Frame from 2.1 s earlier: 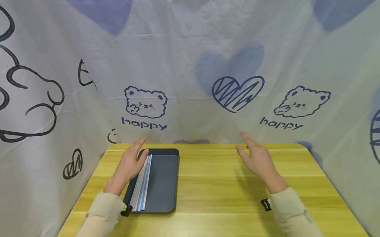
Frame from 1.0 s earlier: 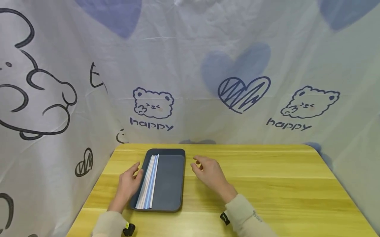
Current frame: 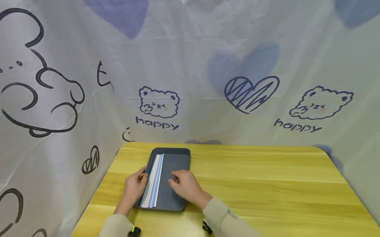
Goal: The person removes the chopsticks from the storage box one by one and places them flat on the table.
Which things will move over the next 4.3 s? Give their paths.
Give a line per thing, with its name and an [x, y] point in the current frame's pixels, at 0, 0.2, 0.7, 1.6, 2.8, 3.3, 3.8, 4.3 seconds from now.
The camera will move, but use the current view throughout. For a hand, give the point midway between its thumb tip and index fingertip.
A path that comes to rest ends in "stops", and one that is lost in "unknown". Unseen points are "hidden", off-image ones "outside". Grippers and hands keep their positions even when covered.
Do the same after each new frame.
right hand: [170, 174] [164, 176] [162, 179] [156, 186] [158, 186] [159, 186] stops

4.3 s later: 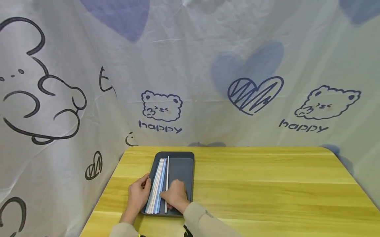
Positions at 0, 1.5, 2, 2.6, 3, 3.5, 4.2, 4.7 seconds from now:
pale pink chopstick: [167, 184] [191, 167] [203, 170] [207, 179] [208, 183] stops
right hand: [165, 193] [190, 176] [200, 178] [204, 186] [205, 190] [206, 191] [205, 186] [192, 178]

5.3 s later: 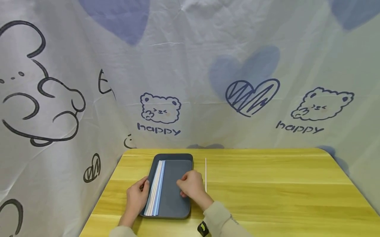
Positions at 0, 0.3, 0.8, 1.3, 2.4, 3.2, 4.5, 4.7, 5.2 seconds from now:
periwinkle blue chopstick: [161, 188] [161, 188] [161, 188] [161, 188] [162, 187] [164, 186] [174, 173] [178, 172] [191, 172]
right hand: [179, 180] [175, 183] [169, 186] [160, 193] [161, 194] [161, 193] [173, 181] [177, 179] [191, 179]

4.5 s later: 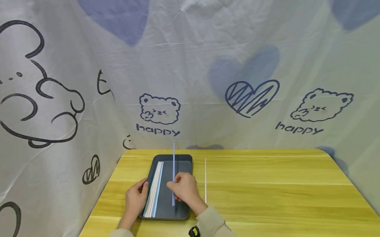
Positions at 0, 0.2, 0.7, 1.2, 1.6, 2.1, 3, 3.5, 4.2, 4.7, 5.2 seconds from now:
periwinkle blue chopstick: [174, 174] [177, 173] [191, 173] [201, 175] [209, 181] [214, 184] stops
right hand: [173, 182] [176, 180] [190, 181] [199, 183] [206, 187] [211, 190] [213, 191] [213, 191] [197, 180] [182, 180] [173, 187]

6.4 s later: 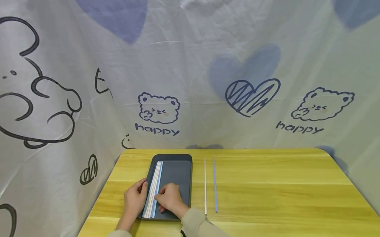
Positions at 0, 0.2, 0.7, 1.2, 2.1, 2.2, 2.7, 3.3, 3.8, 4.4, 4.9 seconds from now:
light aqua chopstick: [158, 189] [158, 189] [158, 189] [159, 189] [162, 188] [162, 188] [164, 185] [177, 174] [194, 171] [215, 175] [224, 179]
right hand: [158, 193] [158, 194] [157, 194] [158, 193] [160, 196] [160, 196] [161, 193] [176, 181] [193, 176] [212, 179] [220, 183]

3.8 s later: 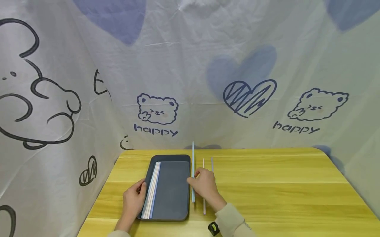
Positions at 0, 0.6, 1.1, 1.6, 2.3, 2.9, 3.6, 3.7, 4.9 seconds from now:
light aqua chopstick: [193, 171] [213, 175] [222, 179] [225, 183] stops
right hand: [191, 176] [210, 179] [219, 183] [222, 187] [222, 187] [205, 180] [185, 180] [180, 181] [159, 193]

